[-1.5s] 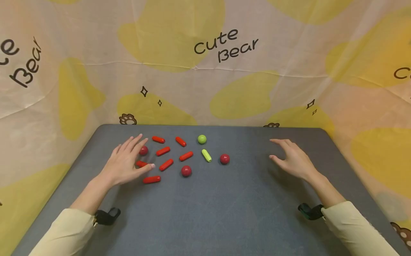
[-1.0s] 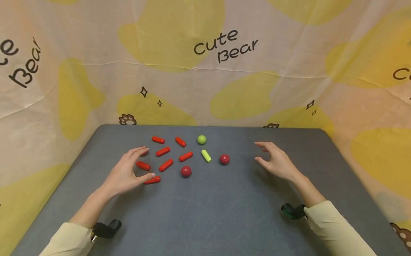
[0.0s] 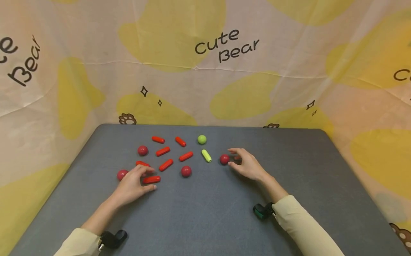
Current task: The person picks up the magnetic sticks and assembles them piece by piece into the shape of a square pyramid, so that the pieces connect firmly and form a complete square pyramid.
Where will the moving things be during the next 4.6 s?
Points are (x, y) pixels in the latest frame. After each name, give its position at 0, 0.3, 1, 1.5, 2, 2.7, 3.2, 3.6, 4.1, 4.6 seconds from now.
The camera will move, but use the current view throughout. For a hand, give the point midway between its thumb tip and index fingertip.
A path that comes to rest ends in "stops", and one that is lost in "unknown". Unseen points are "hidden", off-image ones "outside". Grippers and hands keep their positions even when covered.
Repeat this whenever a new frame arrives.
red magnetic stick: (152, 180) (152, 180) (152, 179) (159, 181) (178, 180) (208, 174) (215, 171) stops
red magnetic ball: (224, 159) (225, 159) (225, 158) (227, 158) (232, 158) (235, 164) (233, 168) (231, 168) stops
left hand: (152, 180) (152, 180) (152, 180) (159, 182) (178, 182) (208, 175) (214, 172) (216, 170) (215, 170) (207, 168)
right hand: (226, 157) (222, 157) (220, 158) (223, 158) (228, 158) (230, 164) (229, 169) (226, 168) stops

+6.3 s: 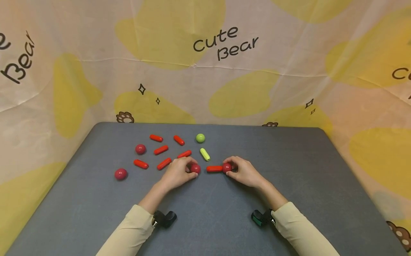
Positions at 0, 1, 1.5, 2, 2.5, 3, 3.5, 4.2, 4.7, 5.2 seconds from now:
red magnetic stick: (215, 169) (214, 172) (217, 175) (217, 175) (226, 172) (230, 168) (230, 168) (230, 168) (225, 169) (224, 169)
red magnetic ball: (227, 168) (227, 169) (230, 175) (232, 180) (235, 186) (235, 183) (235, 182) (233, 182) (228, 183) (226, 183)
red magnetic ball: (195, 169) (201, 169) (206, 170) (207, 170) (219, 164) (227, 160) (228, 159) (228, 159) (223, 160) (222, 159)
left hand: (195, 170) (201, 171) (206, 171) (206, 170) (206, 158) (208, 154) (207, 157) (207, 162) (208, 161) (211, 161)
right hand: (223, 169) (220, 170) (212, 177) (212, 177) (221, 173) (226, 169) (227, 168) (227, 169) (222, 170) (220, 169)

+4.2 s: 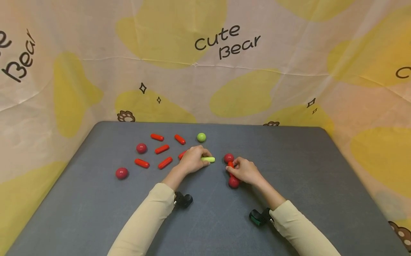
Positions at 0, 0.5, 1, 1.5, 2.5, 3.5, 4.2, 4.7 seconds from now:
green magnetic ball: (202, 137) (202, 137) (202, 137) (202, 137) hidden (202, 137) (204, 138) (201, 149)
left hand: (208, 161) (209, 161) (212, 160) (211, 161) (206, 142) (203, 136) (205, 138) (202, 148)
right hand: (228, 168) (223, 169) (221, 169) (222, 158) stops

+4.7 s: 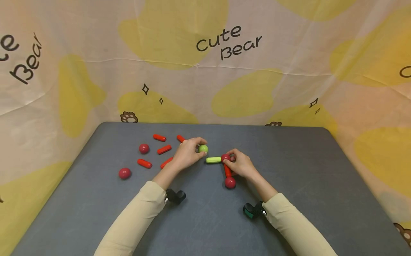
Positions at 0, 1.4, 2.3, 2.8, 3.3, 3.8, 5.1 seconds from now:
red magnetic stick: (228, 171) (229, 172) (223, 174) (220, 175) (218, 178) stops
red magnetic ball: (230, 183) (230, 184) (214, 182) (208, 180) (205, 180) stops
red magnetic ball: (226, 159) (230, 159) (231, 164) (230, 170) (230, 178) (230, 180) (231, 181)
green magnetic stick: (214, 160) (218, 158) (221, 157) (223, 160) (227, 163) stops
green magnetic ball: (203, 149) (206, 157) (212, 151) (217, 151) (225, 155) stops
left hand: (204, 149) (206, 158) (217, 183) (211, 182) (207, 182) (206, 184) (190, 151)
right hand: (224, 158) (226, 159) (226, 164) (227, 164) (224, 164) (225, 166) (225, 167)

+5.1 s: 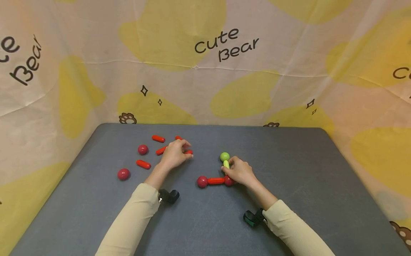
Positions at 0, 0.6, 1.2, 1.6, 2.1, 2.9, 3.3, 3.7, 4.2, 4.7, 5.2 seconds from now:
red magnetic stick: (188, 153) (188, 154) (202, 155) (209, 155) (215, 157) stops
left hand: (189, 151) (187, 154) (202, 154) (210, 156) (215, 158) (215, 158) (215, 158) (205, 154) (171, 152) (134, 159) (125, 171)
right hand: (223, 167) (223, 168) (223, 167) (223, 167) (223, 167) (223, 156) stops

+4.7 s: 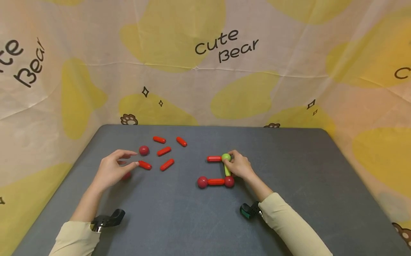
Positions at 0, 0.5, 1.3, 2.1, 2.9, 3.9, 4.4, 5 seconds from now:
red magnetic ball: (127, 176) (124, 174) (138, 166) (183, 158) (202, 159) stops
left hand: (135, 159) (126, 171) (140, 166) (185, 158) (203, 159) (181, 150) (169, 158) (169, 163)

